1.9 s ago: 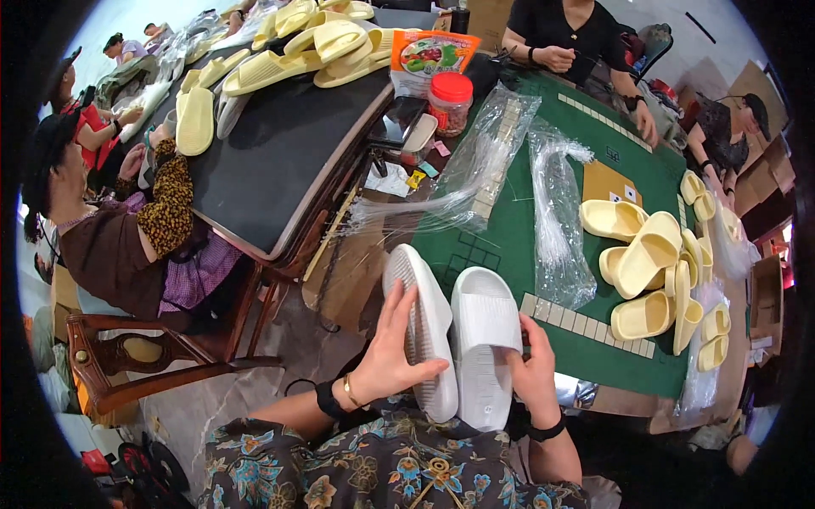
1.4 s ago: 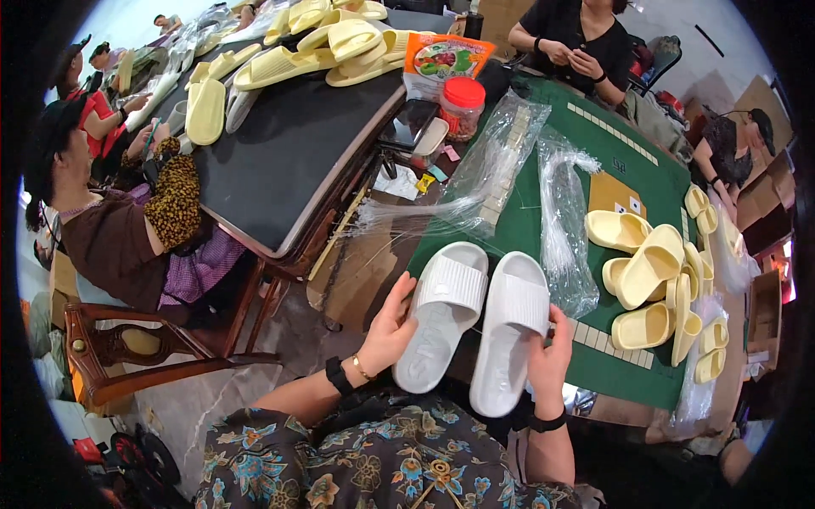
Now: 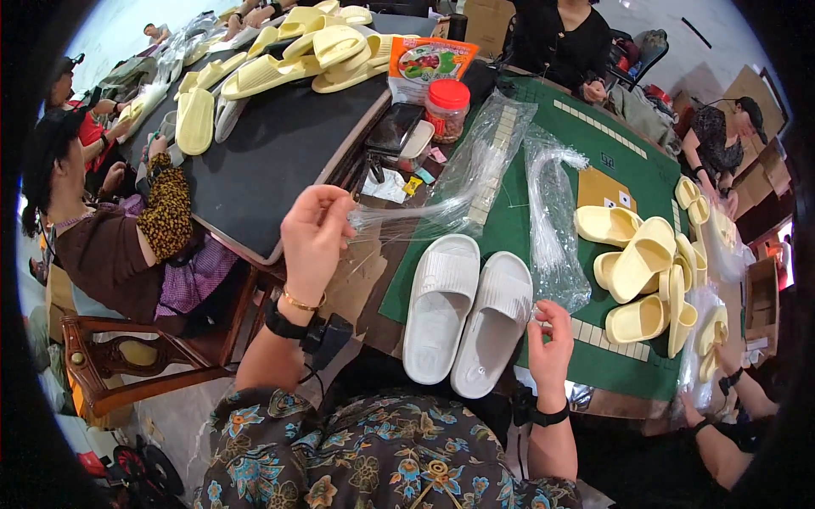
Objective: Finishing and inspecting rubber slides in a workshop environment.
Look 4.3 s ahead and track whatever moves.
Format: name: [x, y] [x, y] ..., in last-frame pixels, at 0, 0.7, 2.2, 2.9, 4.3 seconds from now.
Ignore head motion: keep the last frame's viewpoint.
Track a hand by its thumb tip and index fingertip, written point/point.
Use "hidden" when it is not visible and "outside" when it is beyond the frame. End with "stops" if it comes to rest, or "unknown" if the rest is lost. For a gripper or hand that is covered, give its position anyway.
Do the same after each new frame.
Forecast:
thin clear plastic tie: [354, 210] [459, 345] [475, 268] [485, 263] [490, 275]
left hand: [348, 203]/[352, 202] [425, 363]/[437, 355] [424, 243]/[420, 234] [452, 248]/[453, 236] [479, 289]/[478, 286]
right hand: [535, 324]/[541, 303] [485, 358]/[484, 347] [527, 292]/[533, 278] [515, 285]/[521, 265] [498, 288]/[493, 273]

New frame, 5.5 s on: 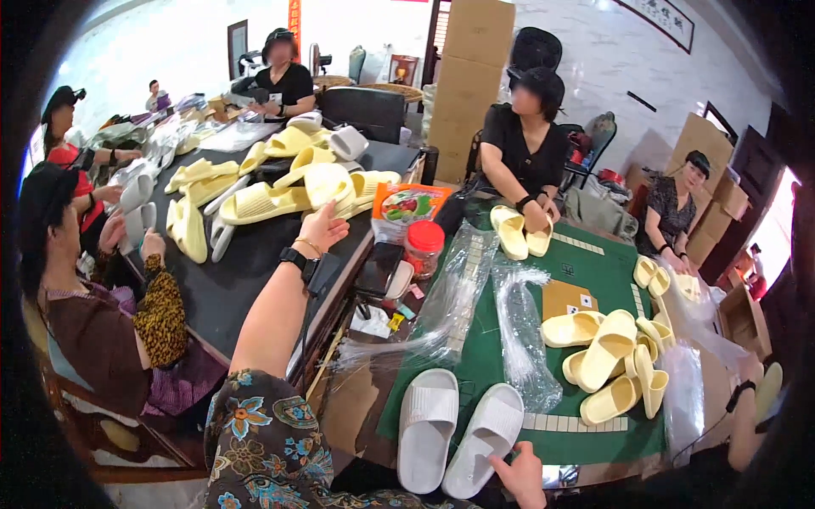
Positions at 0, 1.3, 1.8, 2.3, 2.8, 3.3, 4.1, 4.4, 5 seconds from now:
light grey rubber slide: [428, 429] [649, 366] [625, 402] stops
light grey rubber slide: [485, 439] [659, 389] [628, 436] stops
pale yellow rubber slide: [265, 202] [415, 378] [444, 398] [398, 373] [423, 417] [434, 425] stops
pale yellow rubber slide: hidden [479, 369] [485, 434] [513, 437] [476, 431] [483, 436] [490, 444] stops
thin clear plastic tie: hidden hidden hidden hidden hidden hidden [474, 444] [426, 406] [440, 481]
left hand: [332, 199]/[336, 209] [343, 384]/[365, 363] [398, 376]/[413, 372] [357, 336]/[367, 329] [418, 390]/[406, 361] [422, 424]/[421, 397] [464, 451]/[468, 451] [431, 417]/[438, 420] [423, 461]/[416, 470]
right hand: [493, 457]/[514, 453] [604, 391]/[599, 391] [498, 458]/[497, 462] [548, 453]/[540, 451] [507, 417]/[520, 400] [500, 434]/[514, 406] [487, 443]/[488, 424] [490, 463]/[489, 462] [456, 502]/[458, 502]

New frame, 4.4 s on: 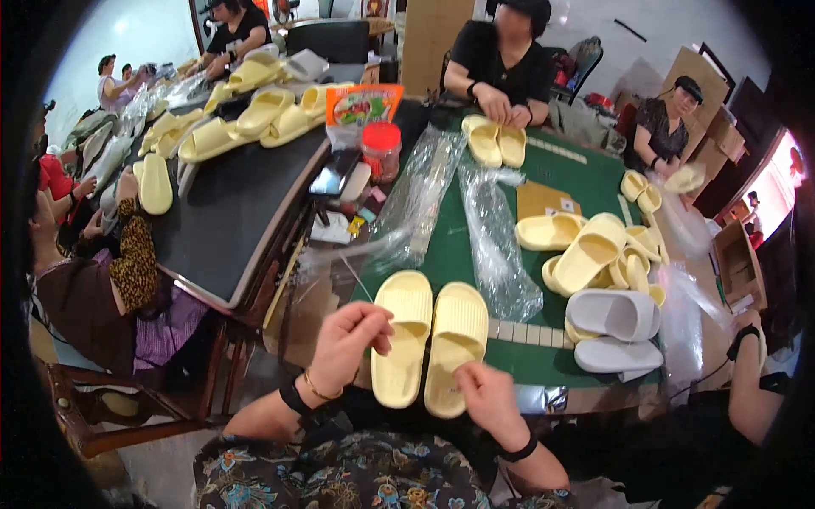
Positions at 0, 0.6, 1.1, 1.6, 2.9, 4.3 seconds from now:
thin clear plastic tie: [379, 309] [409, 401] [421, 347] [429, 343] [447, 273] [449, 288]
left hand: [380, 318]/[391, 322] [389, 378]/[384, 390] [396, 346]/[391, 329] [406, 354]/[412, 337] [431, 273]/[428, 272] [444, 289]/[441, 286]
right hand: [460, 379]/[460, 378] [428, 427]/[430, 427] [446, 352]/[453, 357] [452, 354]/[456, 358] [461, 272]/[463, 275] [454, 289]/[451, 287]

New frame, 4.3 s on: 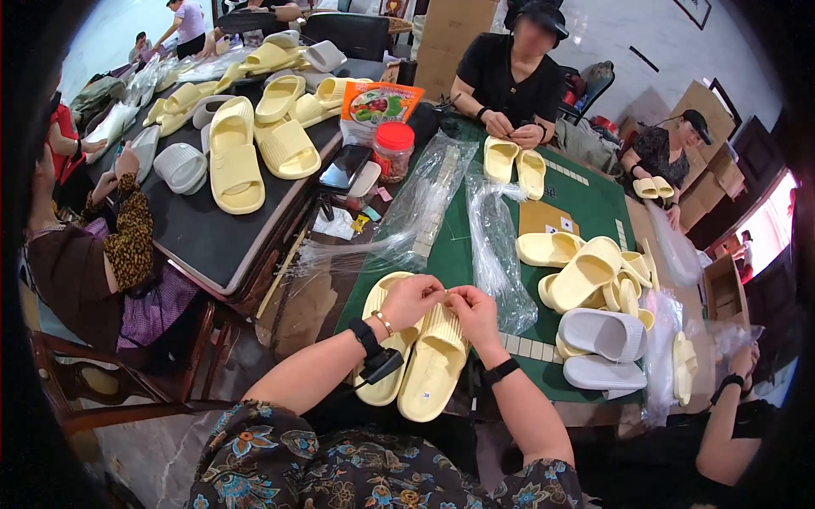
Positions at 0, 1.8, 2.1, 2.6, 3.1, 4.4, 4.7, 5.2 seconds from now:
pale yellow rubber slide: [386, 338] [456, 313] [404, 305] [370, 323] [370, 323] [370, 323] [370, 323] [377, 329]
pale yellow rubber slide: [433, 359] [503, 360] [504, 338] [492, 344] [488, 325] [494, 329] [495, 331] [500, 338]
nested pair of pale yellow slides: [236, 155] [236, 155] [236, 155] [236, 155] [229, 155] [335, 263] [310, 255] [312, 257]
left hand: [441, 294]/[438, 292] [459, 324]/[446, 267] [421, 299]/[407, 271] [301, 242]/[279, 216] [230, 183]/[222, 178] [311, 332]/[314, 306] [287, 305]/[276, 278] [359, 307]/[359, 292]
right hand: [451, 295]/[448, 293] [550, 295]/[550, 298] [612, 279]/[610, 275] [670, 362]/[673, 356] [435, 339]/[466, 332] [481, 305]/[488, 320] [489, 307]/[495, 322] [499, 322]/[502, 335]

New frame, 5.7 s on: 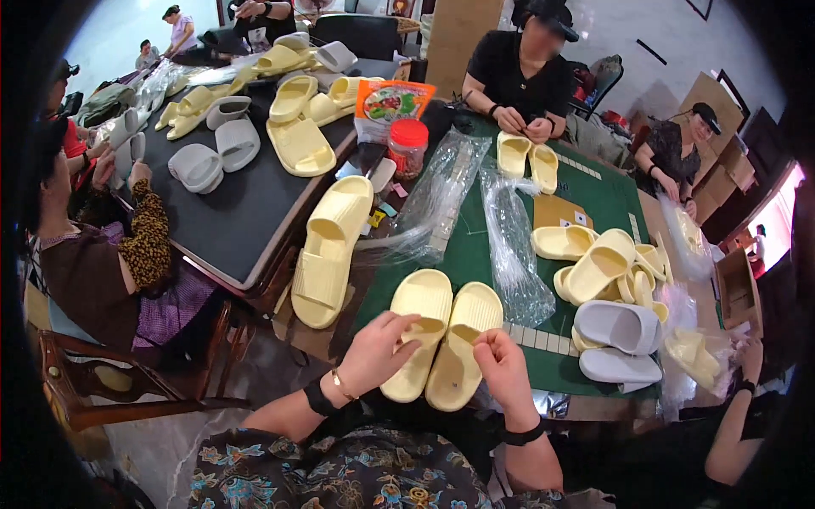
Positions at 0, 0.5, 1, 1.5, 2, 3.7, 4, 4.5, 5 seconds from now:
left hand: [419, 345]/[424, 320] [427, 355]/[436, 355] [397, 351]/[397, 360] [408, 347]/[393, 365] [395, 287]/[386, 291] [401, 259]/[393, 260] [415, 261]/[414, 257] [395, 242]/[379, 251] [436, 260]/[433, 256]
right hand: [471, 346]/[473, 347] [460, 371]/[465, 347] [452, 409]/[454, 407] [438, 405]/[447, 411] [466, 352]/[467, 339] [449, 356]/[453, 334] stops

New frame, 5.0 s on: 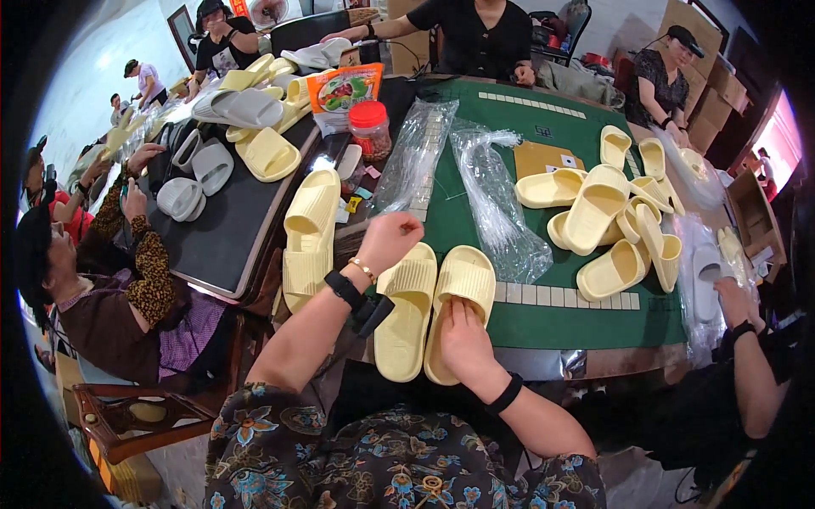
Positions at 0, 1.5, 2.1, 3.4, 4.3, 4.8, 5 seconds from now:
pale yellow rubber slide: [405, 313] [405, 313] [405, 313] [405, 313] [405, 313] [405, 313] [510, 257]
pale yellow rubber slide: [458, 314] [458, 314] [458, 314] [458, 314] [458, 314] [471, 312] [594, 240]
thin clear plastic tie: [418, 230] [451, 248] [437, 234] [447, 254] [460, 249] hidden hidden
left hand: [419, 232]/[416, 229] [446, 251]/[444, 252] [414, 209]/[426, 213] [441, 258]/[445, 252] [434, 250]/[429, 235] [316, 259]/[306, 254] [318, 250]/[310, 247]
right hand: [449, 330]/[451, 302] [454, 256]/[456, 251] [452, 258]/[453, 258] [450, 260]/[452, 261] [466, 262]/[468, 252] [498, 289]/[493, 258] [616, 228]/[627, 200]

